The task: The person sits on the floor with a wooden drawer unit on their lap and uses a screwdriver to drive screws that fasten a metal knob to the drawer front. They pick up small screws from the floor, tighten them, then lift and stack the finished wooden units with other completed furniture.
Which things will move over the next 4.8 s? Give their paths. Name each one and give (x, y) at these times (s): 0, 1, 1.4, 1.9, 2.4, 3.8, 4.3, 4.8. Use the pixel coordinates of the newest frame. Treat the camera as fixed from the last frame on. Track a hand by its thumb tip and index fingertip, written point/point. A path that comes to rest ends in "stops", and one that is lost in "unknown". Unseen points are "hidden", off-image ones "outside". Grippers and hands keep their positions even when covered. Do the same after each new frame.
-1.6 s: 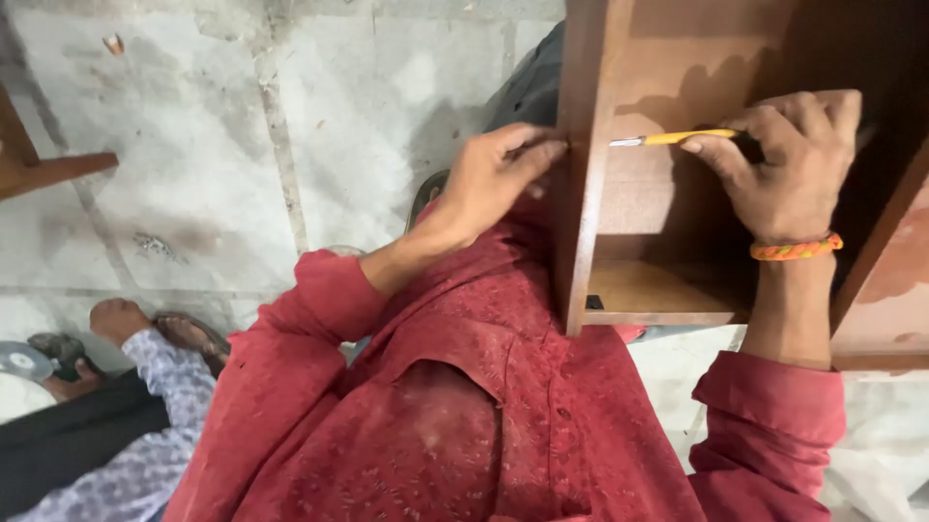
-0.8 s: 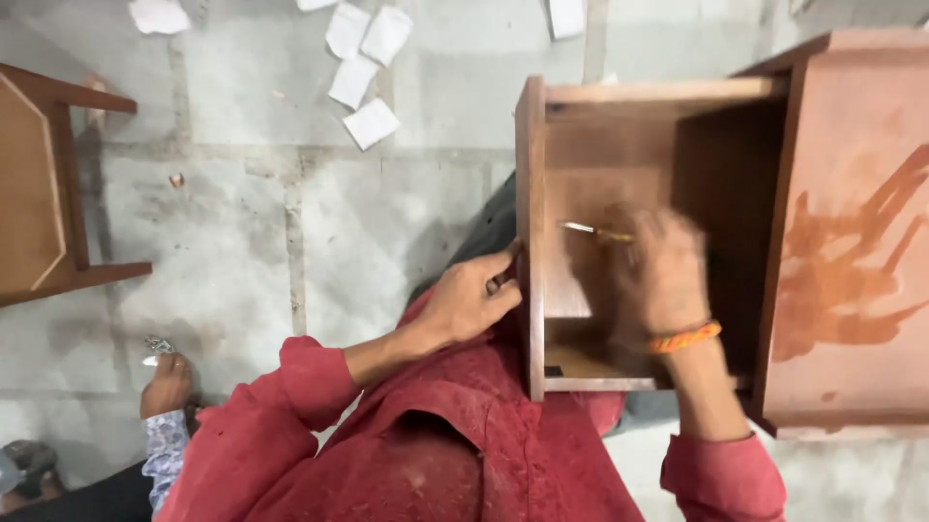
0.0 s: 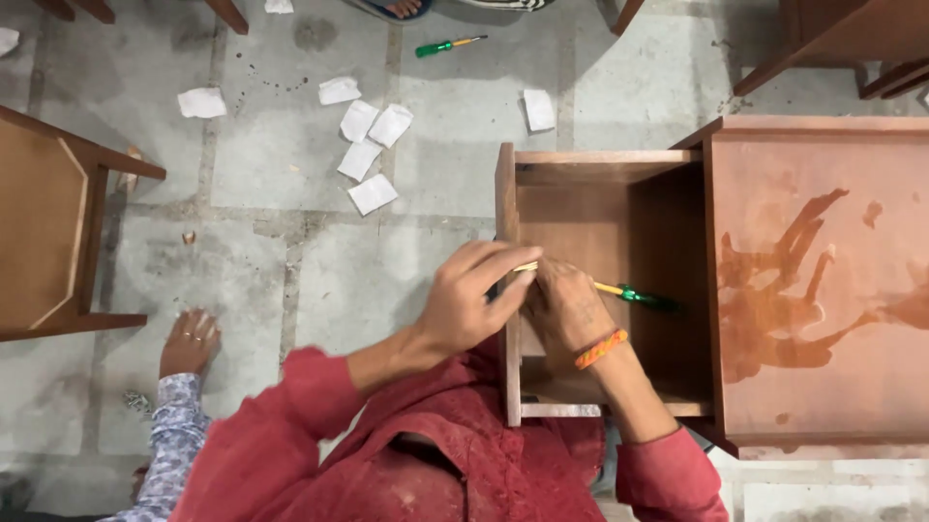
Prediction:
small brass knob: (525, 267) (544, 248) (550, 243) (550, 243) (550, 243) hidden hidden hidden
small silver screw: hidden (605, 320) (616, 332) (606, 333) hidden hidden outside outside
left hand: (526, 277)/(531, 250) (594, 262)/(595, 248) (582, 328)/(603, 309) (581, 336)/(598, 326) (479, 300)/(492, 295) outside outside outside
right hand: (529, 291)/(529, 271) (603, 328)/(606, 315) (620, 346)/(639, 336) (607, 353)/(644, 366) (505, 360)/(523, 331) unknown

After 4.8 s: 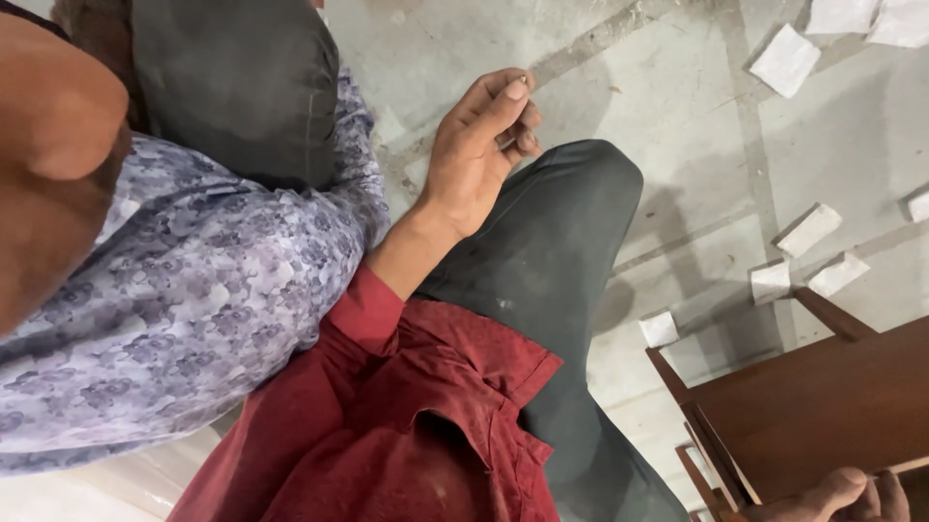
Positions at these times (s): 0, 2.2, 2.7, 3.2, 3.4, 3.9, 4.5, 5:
small silver screw: (524, 80) (571, 102) hidden hidden hidden hidden hidden hidden
left hand: (513, 92)/(527, 87) (560, 103)/(568, 109) (607, 140)/(615, 154) (525, 127)/(545, 114) (384, 26)/(405, 11) (363, 116)/(377, 105) (368, 151)/(388, 137) (378, 193)/(409, 178)

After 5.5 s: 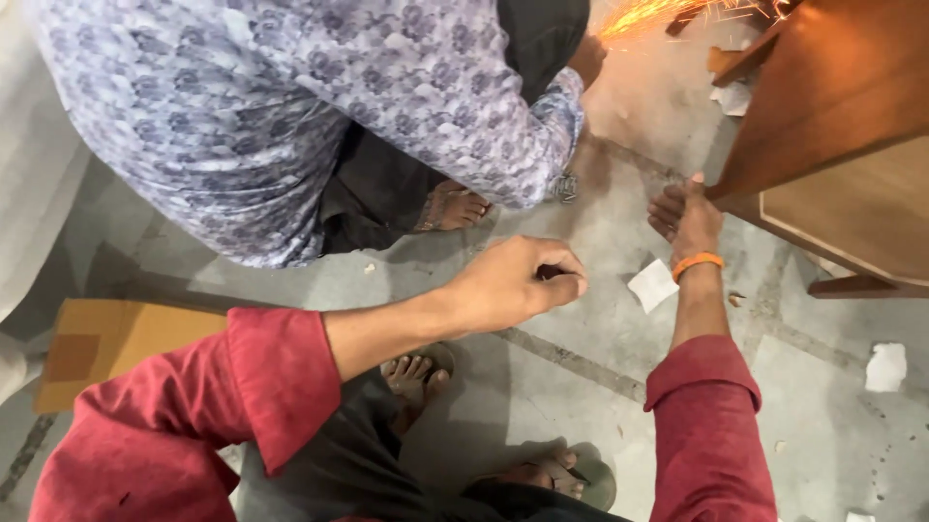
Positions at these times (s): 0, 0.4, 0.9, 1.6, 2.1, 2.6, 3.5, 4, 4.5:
small silver screw: hidden hidden hidden hidden (580, 227) (569, 226) (558, 212) (559, 215) (548, 204)
left hand: (578, 290)/(581, 286) (568, 282)/(569, 279) (562, 273)/(561, 272) (565, 267)/(565, 261) (572, 240)/(574, 234) (561, 231)/(570, 230) (556, 224)/(559, 221) (559, 222)/(555, 216) (560, 181)/(558, 203)
right hand: (698, 176)/(666, 191) (679, 176)/(649, 192) (664, 169)/(639, 186) (662, 162)/(638, 178) (655, 156)/(632, 177) (650, 152)/(630, 173) (637, 138)/(613, 163) unknown

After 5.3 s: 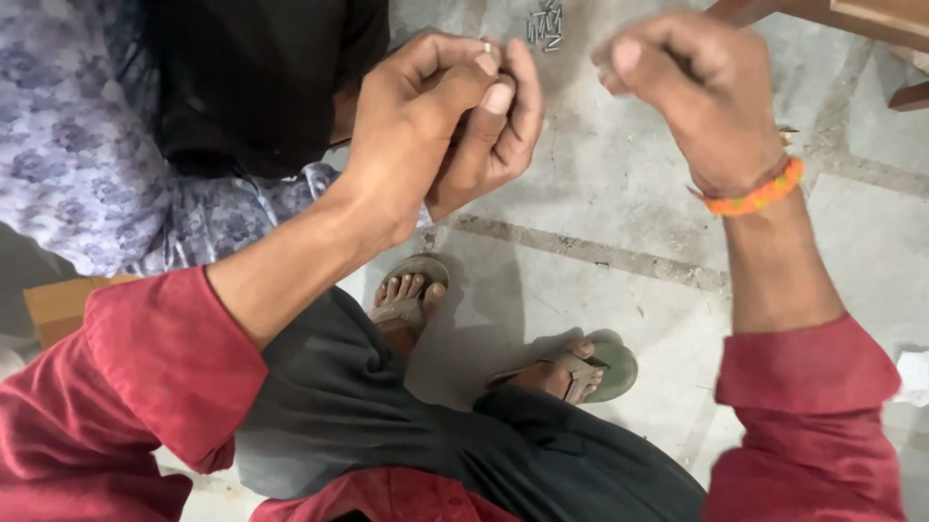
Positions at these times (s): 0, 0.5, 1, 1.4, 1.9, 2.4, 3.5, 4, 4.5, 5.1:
small silver screw: hidden hidden hidden (667, 177) (723, 241) (760, 314) hidden outside hidden hidden
left hand: (481, 70)/(495, 76) outside/(368, 2) outside (516, 42)/(521, 38) (580, 160)/(587, 157) (630, 303)/(640, 306) outside outside outside outside
right hand: (624, 51)/(609, 68) (625, 173)/(625, 155) (604, 182)/(606, 173) (672, 187)/(675, 183) (727, 256)/(744, 237) (761, 330)/(812, 316) outside outside outside outside

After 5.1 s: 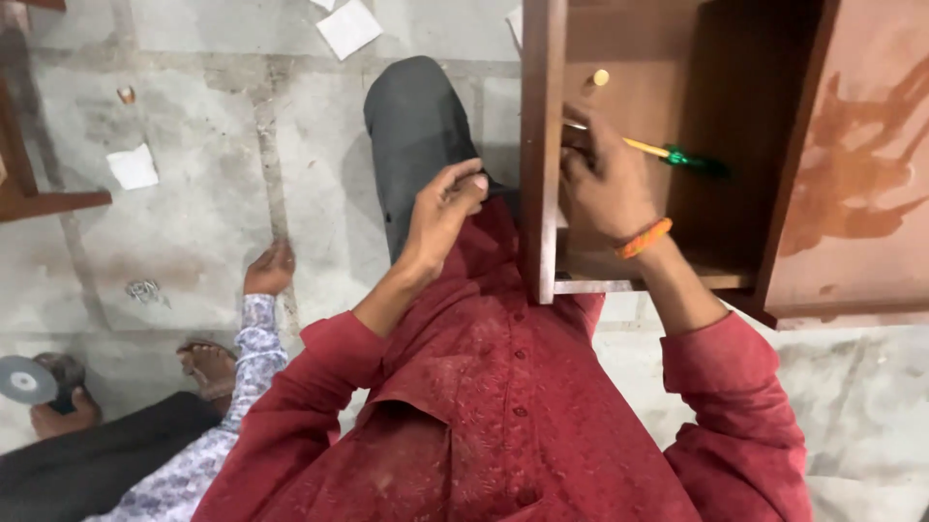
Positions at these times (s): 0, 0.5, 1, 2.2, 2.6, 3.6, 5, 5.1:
yellow and green screwdriver: (650, 149) (650, 149) (650, 149) (652, 154) (641, 166) stops
small brass knob: (599, 80) hidden hidden hidden hidden (481, 172) (520, 176) (518, 175)
left hand: (479, 180)/(480, 162) (470, 199)/(478, 184) (504, 211)/(532, 188) (468, 166)/(476, 166) (464, 161)/(475, 162) (474, 163)/(488, 169) (506, 182)/(510, 162) (504, 184)/(509, 161)
right hand: (571, 152)/(570, 99) (615, 81)/(620, 64) (532, 228)/(548, 230) (674, 181)/(673, 151) (658, 176)/(664, 168) (645, 183)/(662, 172) (649, 190)/(668, 169) (648, 190)/(667, 168)

